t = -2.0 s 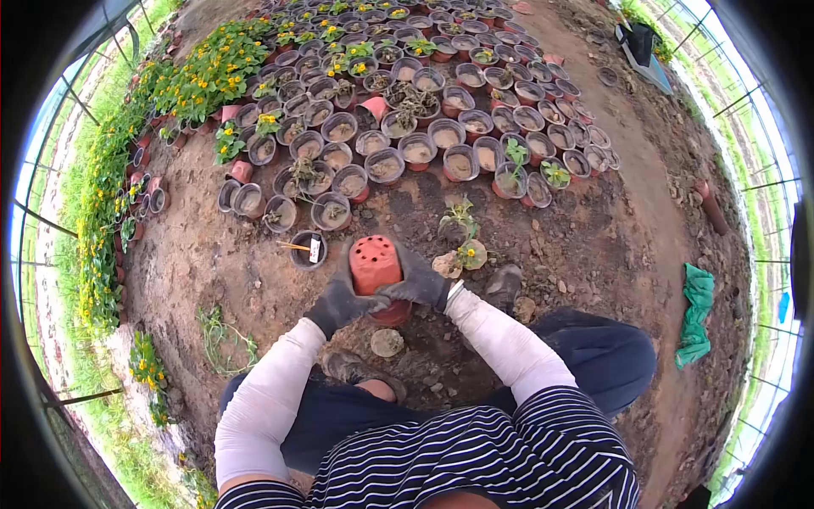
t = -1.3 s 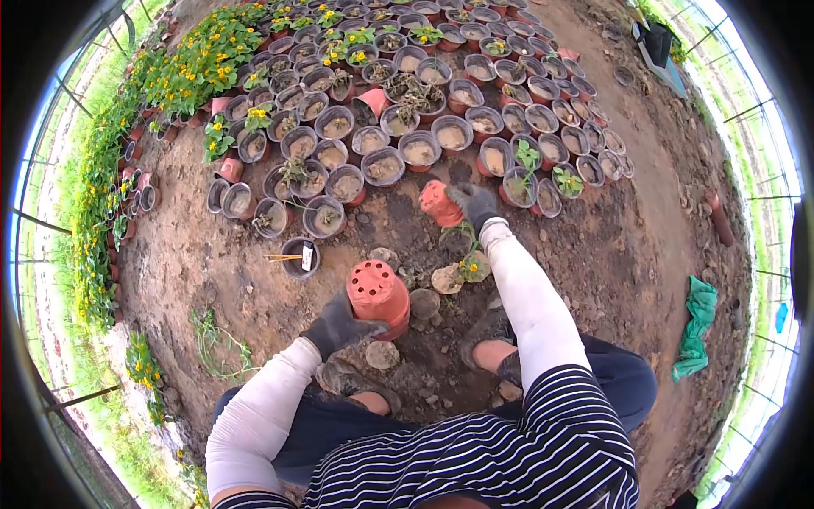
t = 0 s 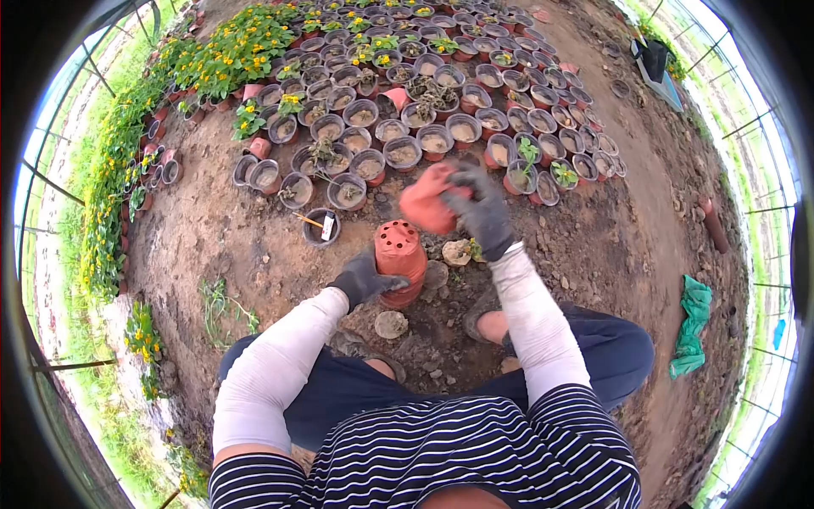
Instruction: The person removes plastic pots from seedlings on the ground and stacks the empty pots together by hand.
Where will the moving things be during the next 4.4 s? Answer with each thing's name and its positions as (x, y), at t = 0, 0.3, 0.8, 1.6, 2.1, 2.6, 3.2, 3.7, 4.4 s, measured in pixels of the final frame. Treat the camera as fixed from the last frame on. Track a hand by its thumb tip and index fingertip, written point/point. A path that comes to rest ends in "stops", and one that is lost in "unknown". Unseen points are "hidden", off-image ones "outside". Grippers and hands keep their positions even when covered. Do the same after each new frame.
tall stack of red plastic pots: (399, 263) (393, 272) (431, 255) (389, 186) (415, 188) (434, 141) (421, 157) (435, 162) (435, 162)
red plastic pot: (430, 200) (381, 247) hidden hidden hidden hidden hidden hidden hidden
red plastic pot with leggy seedling: (520, 178) (520, 178) (520, 178) (520, 178) (520, 178) (520, 178) (520, 178) (523, 173) (559, 227)
left hand: (406, 283)/(394, 249) (399, 284)/(397, 245) (392, 267)/(385, 266) (384, 162)/(358, 150) (413, 197)/(399, 157) (435, 154)/(434, 117) (424, 163)/(421, 138) (457, 166)/(450, 124) (541, 176)/(526, 164)
right hand: (444, 202)/(453, 176) (386, 271)/(404, 215) (451, 242)/(466, 217) (465, 201)/(458, 166) (569, 349)/(571, 344) (543, 331)/(545, 328) (547, 251)/(547, 251) (531, 183)/(530, 174) (558, 242)/(560, 215)

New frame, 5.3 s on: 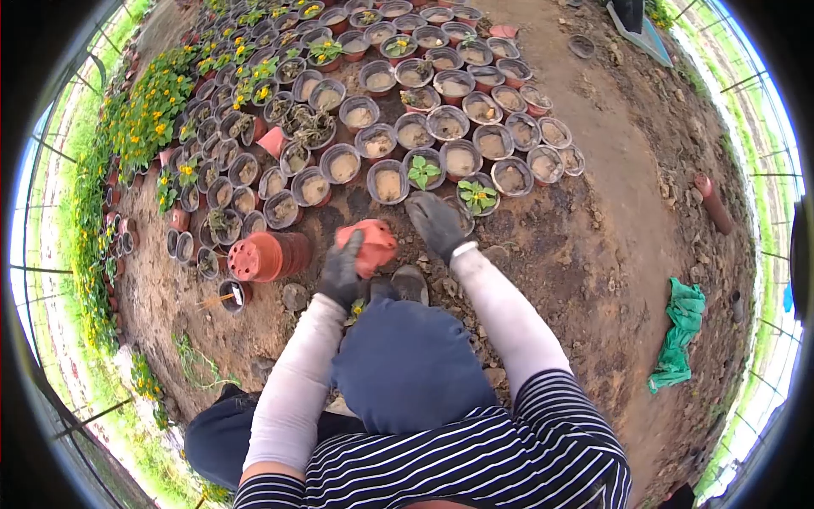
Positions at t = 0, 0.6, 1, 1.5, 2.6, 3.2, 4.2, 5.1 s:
red plastic pot with leggy seedling: (369, 246) (349, 257) (343, 271) (351, 264) (324, 246) (346, 261) stops
red plastic pot: (458, 219) (459, 248) (470, 266) (485, 238) (327, 231) hidden hidden hidden
red plastic pot: (388, 182) (388, 182) (388, 182) (388, 182) (388, 182) (429, 246) (431, 256) (358, 245)
left hand: (368, 249)/(369, 232) (335, 246)/(353, 238) (335, 267)/(347, 259) (344, 260)/(354, 248) (309, 233)/(323, 217) (345, 260)/(347, 253) (343, 265)/(348, 257) (334, 241)/(357, 229)
right hand: (409, 219)/(413, 205) (458, 257)/(459, 234) (456, 258)/(462, 247) (487, 240)/(492, 233) (359, 252)/(353, 227) (438, 237)/(446, 222) (424, 257)/(429, 245) (359, 268)/(350, 253)

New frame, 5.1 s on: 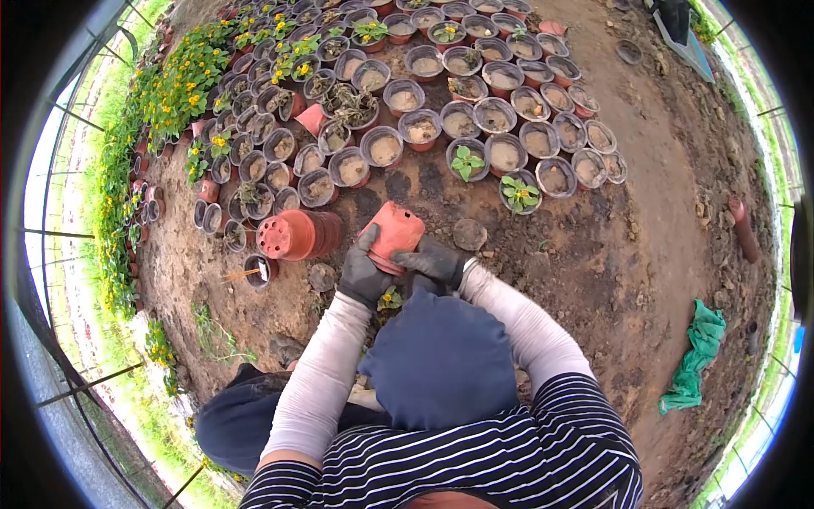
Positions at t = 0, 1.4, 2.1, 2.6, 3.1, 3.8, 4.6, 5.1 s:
red plastic pot with leggy seedling: (385, 252) (359, 262) (383, 246) (377, 254) (380, 260) (379, 263) (399, 260) (399, 257)
red plastic pot with green seedling: (467, 159) (415, 217) (396, 223) hidden hidden hidden hidden hidden
red plastic pot with flowering seedling: (519, 192) (519, 192) (519, 192) (501, 218) (471, 260) (494, 240) (438, 219) (425, 222)
left hand: (373, 225)/(397, 215) (349, 246)/(361, 234) (379, 231)/(390, 220) (370, 236)/(383, 225) (374, 243)/(388, 234) (373, 247)/(389, 238) (388, 236)/(415, 229) (389, 226)/(413, 217)
right hand: (396, 256)/(387, 239) (417, 212)/(421, 208) (418, 242)/(424, 211) (517, 205)/(513, 201) (467, 268)/(470, 242) (503, 246)/(508, 234) (429, 250)/(424, 216) (433, 226)/(425, 210)

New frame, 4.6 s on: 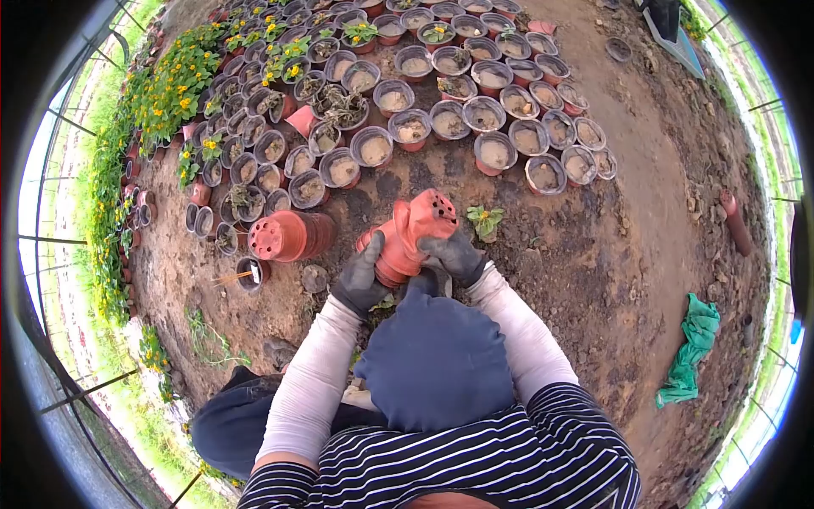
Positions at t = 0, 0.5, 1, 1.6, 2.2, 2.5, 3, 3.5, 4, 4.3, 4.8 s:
red plastic pot with leggy seedling: (390, 258) (391, 255) (387, 241) (397, 234) (380, 241) (381, 253) (374, 263) (394, 253) (395, 238) (386, 250) (385, 252)
red plastic pot with flowering seedling: (429, 218) (415, 220) (423, 206) (412, 201) hidden hidden hidden hidden hidden hidden hidden
red plastic pot: (495, 153) (495, 153) (495, 153) (495, 153) (480, 172) (469, 216) (466, 228) (452, 208) (411, 216) hidden hidden
red plastic pot: (546, 174) (546, 174) (546, 174) (546, 174) (546, 174) (546, 174) (546, 174) (546, 174) (546, 174) (542, 198) (515, 228)
left hand: (379, 235)/(406, 227) (379, 225)/(404, 216) (392, 227)/(402, 211) (382, 206)/(413, 191) (368, 223)/(390, 217) (377, 238)/(396, 231) (369, 247)/(384, 240) (389, 239)/(407, 232) (389, 224)/(404, 216) (379, 234)/(396, 228) (379, 242)/(394, 234)
right hand: (420, 248)/(414, 215) (424, 224)/(416, 209) (418, 212)/(440, 182) (410, 234)/(405, 197) (481, 168)/(485, 155) (473, 211)/(481, 189) (456, 225)/(454, 208) (459, 205)/(486, 169) (498, 201)/(505, 184) (548, 190)/(552, 179) (512, 235)/(520, 208)

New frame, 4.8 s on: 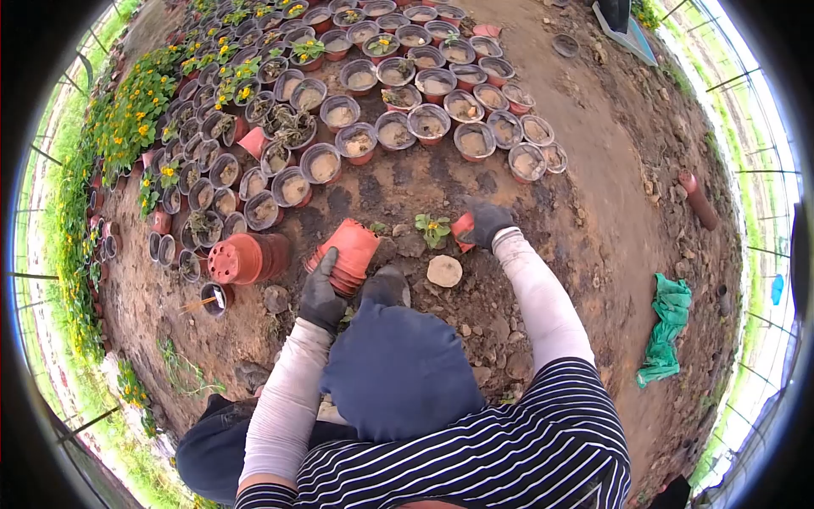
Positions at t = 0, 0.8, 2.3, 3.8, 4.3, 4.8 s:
red plastic pot with leggy seedling: (338, 266) (356, 262) (348, 268) (361, 260) (358, 249) (346, 257)
red plastic pot: (467, 230) (433, 206) hidden hidden hidden hidden
red plastic pot: (527, 162) (527, 162) (494, 211) (413, 211) (379, 226) hidden
red plastic pot: (473, 141) (473, 141) (473, 141) (473, 141) (473, 141) (476, 167)
left hand: (331, 256)/(345, 248) (345, 247)/(365, 242) (346, 253)/(355, 244) (354, 242)/(371, 235) (347, 230)/(367, 219) (337, 243)/(349, 235)
right hand: (463, 237)/(469, 210) (442, 201)/(458, 175) (495, 200)/(497, 199) (424, 197)/(432, 175) (369, 261)/(369, 224) (471, 158)/(475, 143)

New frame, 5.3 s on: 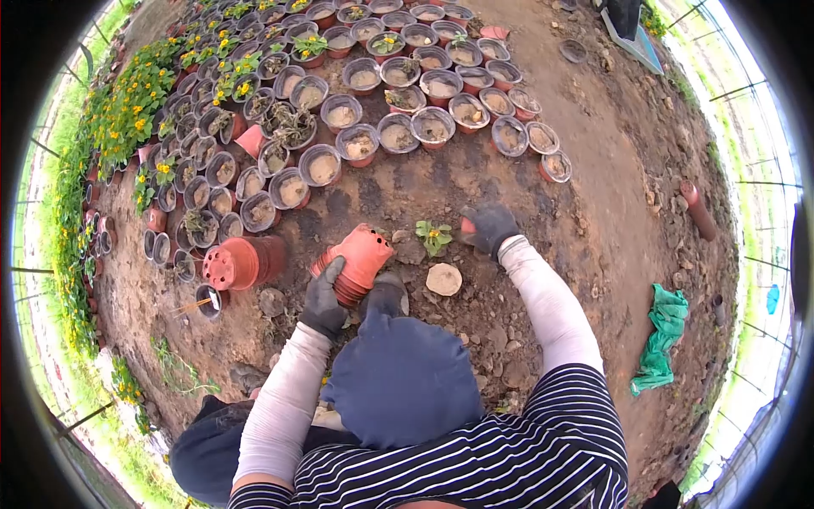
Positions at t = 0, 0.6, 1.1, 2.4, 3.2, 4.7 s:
red plastic pot: (472, 229) (509, 234) (394, 226) hidden hidden hidden
crumpled red plastic pot: (542, 137) (542, 137) (542, 137) (542, 146) (491, 226) (394, 233)
left hand: (338, 261)/(354, 254) (340, 270)/(351, 258) (348, 250)/(370, 241) (340, 248)/(350, 240) (330, 267)/(342, 256) (349, 257)/(364, 251)
right hand: (468, 233)/(471, 217) (510, 229)/(517, 222) (409, 232)/(399, 204) (561, 137)/(561, 134) (496, 212)/(497, 206) (409, 233)/(408, 213)

